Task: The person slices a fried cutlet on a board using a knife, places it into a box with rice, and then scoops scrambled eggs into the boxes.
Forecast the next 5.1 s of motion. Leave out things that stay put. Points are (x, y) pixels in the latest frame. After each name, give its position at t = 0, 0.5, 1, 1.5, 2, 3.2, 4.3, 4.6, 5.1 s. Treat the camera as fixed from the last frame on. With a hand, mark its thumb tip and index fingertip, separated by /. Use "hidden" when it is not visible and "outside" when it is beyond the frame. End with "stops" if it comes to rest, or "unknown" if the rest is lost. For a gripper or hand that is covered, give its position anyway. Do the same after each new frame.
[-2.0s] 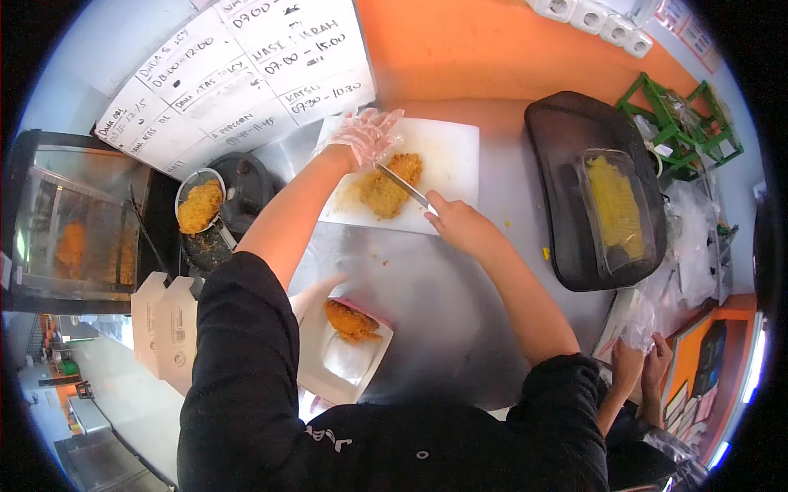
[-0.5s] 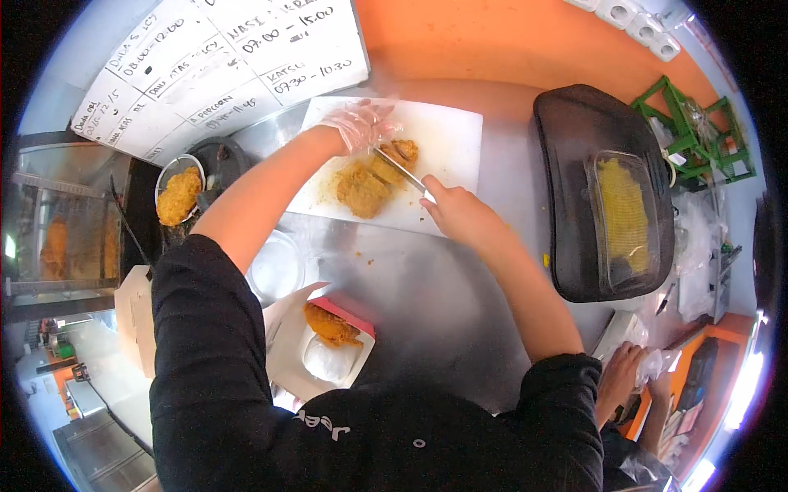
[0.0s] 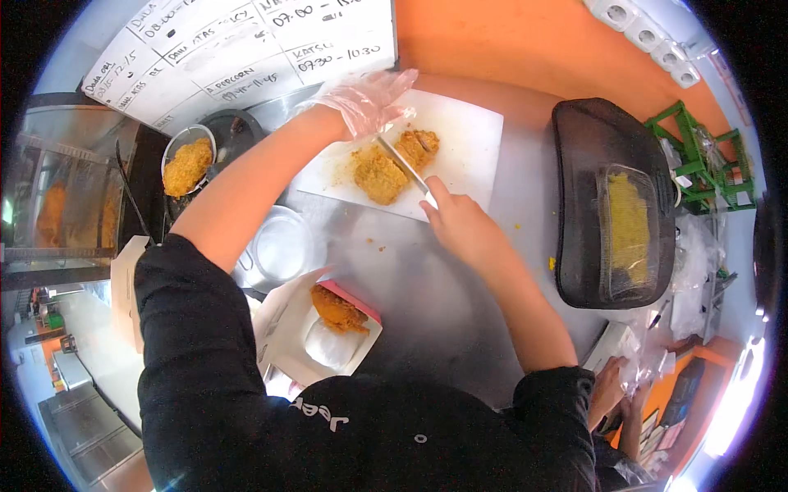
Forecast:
white-handled kitchen knife: (405, 165) (397, 178) (381, 192) (484, 180) (479, 186) (488, 187) (480, 202) (493, 205) (431, 166)
breaded fried cutlet: (394, 166) (394, 166) (394, 166) (394, 166) (414, 161) (260, 319) (244, 311) (244, 311) hidden
breaded fried cutlet: (187, 166) (187, 166) (187, 166) (187, 166) (187, 166) (187, 166) (199, 159) (334, 102) (413, 166)
left hand: (403, 116)/(406, 87) (399, 136)/(402, 109) (391, 154)/(393, 123) (375, 181)/(440, 147) (400, 175)/(431, 149) (252, 324)/(259, 300) (194, 168)/(182, 159) (335, 129)/(324, 115) (434, 85)/(415, 70)
right hand: (426, 205)/(434, 193) (414, 213)/(422, 199) (394, 224)/(400, 209) (483, 209)/(484, 203) (478, 217)/(480, 209) (495, 211)/(498, 209) (484, 235)/(487, 224) (492, 239)/(495, 226) (446, 216)/(456, 210)

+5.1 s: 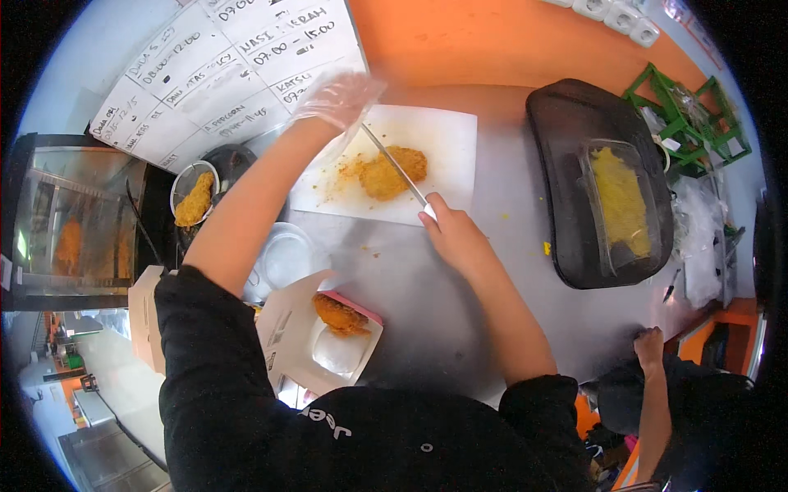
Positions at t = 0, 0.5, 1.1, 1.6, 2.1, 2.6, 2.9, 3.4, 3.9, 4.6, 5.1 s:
white-handled kitchen knife: (401, 173) (394, 181) (417, 173) (406, 171) (387, 175) (384, 190) (383, 190) (368, 194) (459, 194) (434, 173) (433, 173)
breaded fried cutlet: (393, 172) (393, 172) (393, 172) (393, 172) (393, 172) (393, 172) (393, 172) (393, 172) (393, 172) (304, 127) (165, 323)
left hand: (389, 98)/(373, 88) (377, 137)/(397, 117) (416, 133)/(425, 114) (402, 125)/(415, 102) (395, 127)/(403, 99) (390, 145)/(400, 131) (392, 151)/(399, 128) (373, 158)/(383, 139) (353, 186)/(418, 156) (314, 155)/(318, 128) (180, 332)/(166, 306)
right hand: (424, 217)/(434, 211) (409, 216)/(418, 208) (431, 208)/(440, 204) (416, 204)/(426, 200) (401, 214)/(413, 206) (396, 224)/(406, 217) (394, 221)/(403, 214) (382, 224)/(387, 212) (465, 224)/(465, 223) (444, 210)/(447, 183) (434, 351)/(436, 341)

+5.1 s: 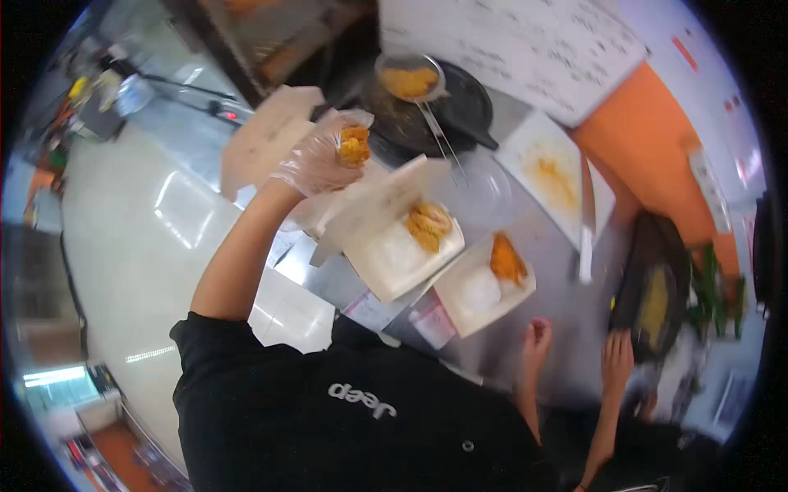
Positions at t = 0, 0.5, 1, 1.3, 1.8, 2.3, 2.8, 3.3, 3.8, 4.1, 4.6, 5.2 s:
white-handled kitchen knife: (587, 215) (587, 215) (587, 215) (587, 215) (587, 215) (587, 215) (578, 216) (561, 197) (569, 189) (571, 193) (564, 196) (558, 194)
breaded fried cutlet: (352, 145) (354, 168) (355, 187) stops
breaded fried cutlet: (409, 81) (409, 81) (409, 81) (409, 81) (409, 81) (461, 58) (563, 182) stops
paper order receipt: (432, 322) (432, 322) (451, 348) (496, 357) (609, 380) stops
left hand: (352, 167)/(355, 133) (373, 187)/(378, 175) (305, 188)/(314, 160) (229, 139)/(230, 108) (396, 94)/(406, 66) (442, 71)/(457, 49) (542, 182)/(544, 160) (574, 159)/(580, 149) (588, 158)/(592, 145) (593, 165)/(590, 153) (577, 169)/(580, 163) (570, 168)/(572, 164)
right hand: (528, 327)/(532, 320) (442, 346)/(465, 347) (470, 357)/(478, 341) (493, 379)/(507, 373) (456, 372)/(460, 362) (568, 257)/(585, 244) (563, 245)/(569, 237) (551, 225)/(556, 221) (562, 220)/(570, 213) (562, 219)/(570, 212) (553, 223)/(561, 215) (548, 219)/(557, 210)

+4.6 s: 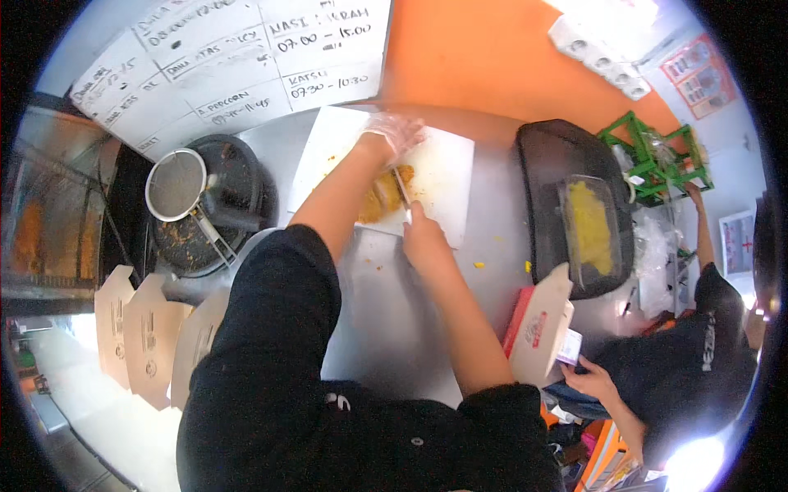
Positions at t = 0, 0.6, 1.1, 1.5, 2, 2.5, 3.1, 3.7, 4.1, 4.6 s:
white-handled kitchen knife: (401, 188) (389, 195) (391, 193) (370, 201) (351, 195) (386, 192) (426, 190) (444, 170) (441, 176) (435, 207)
breaded fried cutlet: (385, 194) (385, 194) (385, 194) (385, 194) (385, 194) (385, 194) (405, 179) (391, 123) (77, 202) (130, 301)
left hand: (413, 137)/(417, 124) (397, 147)/(400, 137) (405, 140)/(403, 123) (381, 147)/(380, 132) (367, 129)/(361, 111) (347, 140)/(362, 97) (361, 203)/(422, 177) (408, 143)/(404, 126) (106, 218)/(111, 186) (135, 316)/(140, 301)
right hand: (406, 225)/(414, 208) (393, 230)/(401, 211) (395, 227)/(402, 208) (376, 239)/(385, 218) (358, 233)/(366, 215) (388, 230)/(398, 211) (425, 221)/(435, 210) (439, 219)/(450, 192) (452, 234)/(452, 201) (458, 274)/(467, 248)

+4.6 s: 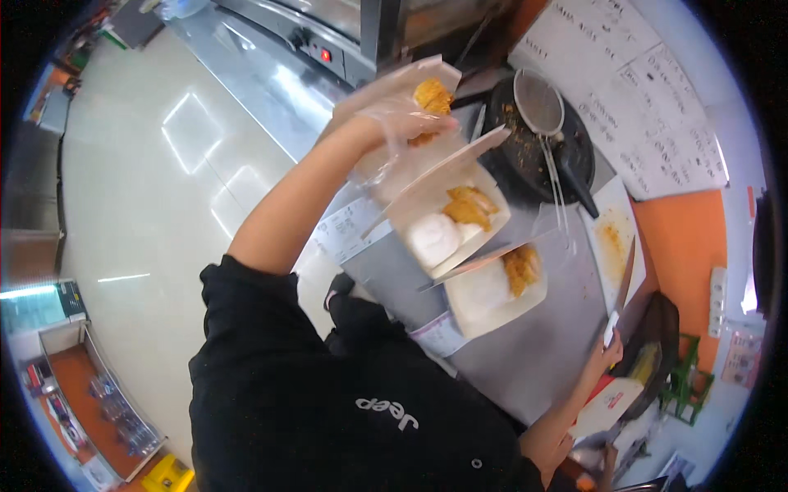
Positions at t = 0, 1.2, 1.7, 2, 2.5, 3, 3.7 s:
breaded fried cutlet: (430, 108) (430, 148) hidden hidden hidden hidden hidden
left hand: (455, 133)/(433, 120) (230, 267)/(226, 266) (321, 288)/(314, 292) (402, 355)/(417, 361) (455, 351)/(469, 352) (502, 340)/(523, 343) (512, 338)/(531, 338)
right hand: (601, 339)/(616, 330) (479, 351)/(494, 344) (460, 321)/(475, 310) (530, 406)/(541, 394) (624, 412)/(623, 404) (581, 408)/(579, 409) (620, 407)/(618, 402)

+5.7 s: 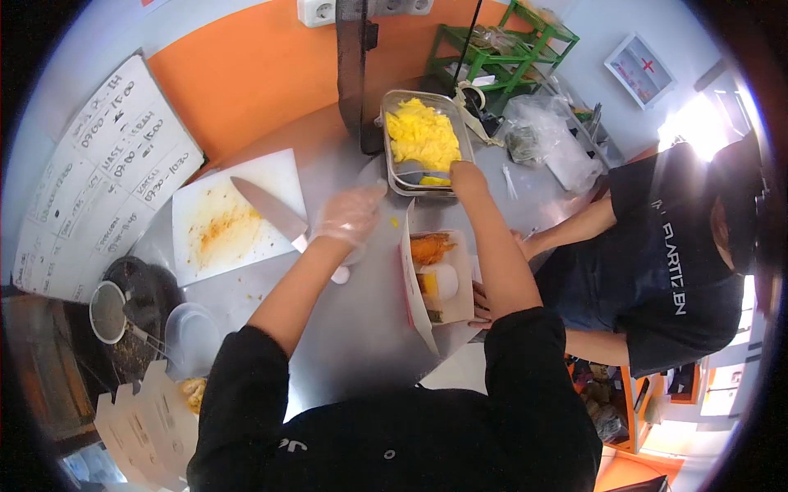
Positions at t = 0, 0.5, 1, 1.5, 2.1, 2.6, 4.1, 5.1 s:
gray measuring scoop: (411, 172) (427, 182) (424, 170) (423, 146) (420, 171) (419, 175) (436, 184) outside
left hand: (375, 206)/(378, 193) (413, 167)/(408, 150) (402, 163)/(398, 161) (405, 167)/(401, 160) (405, 187)/(407, 160) (415, 184)/(408, 155) (432, 195)/(431, 161) (228, 440)/(219, 414)
right hand: (452, 176)/(454, 171) (451, 199)/(444, 187) (436, 186)/(429, 174) (443, 173)/(437, 160) (433, 180)/(432, 184) (429, 173)/(429, 179) (461, 182)/(456, 189) outside/(279, 473)

